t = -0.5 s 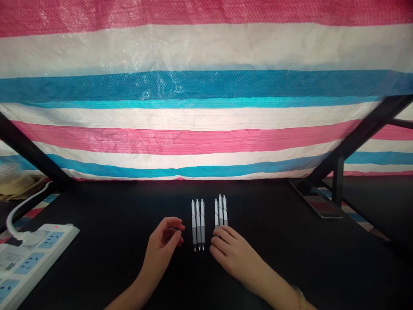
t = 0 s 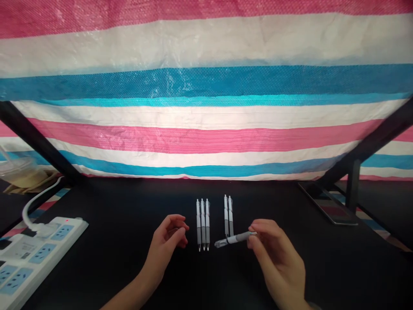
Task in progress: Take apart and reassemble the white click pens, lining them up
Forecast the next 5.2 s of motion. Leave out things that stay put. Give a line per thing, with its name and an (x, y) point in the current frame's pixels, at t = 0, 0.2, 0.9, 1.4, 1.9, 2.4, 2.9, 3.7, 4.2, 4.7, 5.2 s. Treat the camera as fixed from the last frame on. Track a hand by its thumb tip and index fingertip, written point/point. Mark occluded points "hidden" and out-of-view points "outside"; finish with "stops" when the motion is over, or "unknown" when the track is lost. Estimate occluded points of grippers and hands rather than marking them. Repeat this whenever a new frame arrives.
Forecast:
white click pen with grey grip: (235, 239) (223, 240) (196, 257) (198, 258) (195, 253) (196, 253) (196, 254) (195, 253) (193, 250) (186, 238) (190, 245)
left hand: (184, 227)/(185, 220) (190, 231)/(195, 230) (182, 232)/(185, 236) (183, 235)/(185, 241) (180, 232)/(183, 236) (179, 230)/(182, 234) (178, 230)/(180, 234) (176, 230)/(179, 233) (175, 228)/(177, 231) (160, 216)/(162, 219) (172, 224)/(174, 228)
right hand: (253, 236)/(253, 229) (253, 240)/(254, 237) (207, 272)/(201, 302) (206, 278)/(214, 293) (211, 260)/(214, 282) (214, 253)/(214, 280) (214, 258)/(213, 279) (215, 256)/(213, 276) (213, 267)/(213, 275) (216, 260)/(213, 273) (213, 262)/(213, 275)

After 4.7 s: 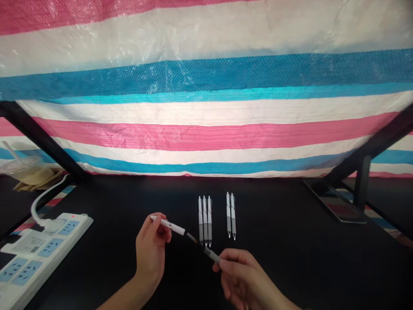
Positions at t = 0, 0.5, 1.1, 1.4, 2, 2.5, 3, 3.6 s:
white click pen with grey grip: (188, 235) (192, 242) (199, 245) (198, 246) stops
left hand: (162, 213)/(164, 216) (173, 221)/(176, 225) (181, 227)/(184, 231) (180, 226)/(183, 229) (181, 228)/(183, 232) (183, 226)/(186, 231) (193, 229)/(194, 214) (195, 229)/(191, 211)
right hand: (218, 257)/(215, 270) (215, 259)/(215, 271) (216, 253)/(217, 259) (217, 247)/(214, 271) (219, 245)/(214, 278) (217, 252)/(223, 282) (216, 257)/(203, 270) (218, 258)/(204, 268)

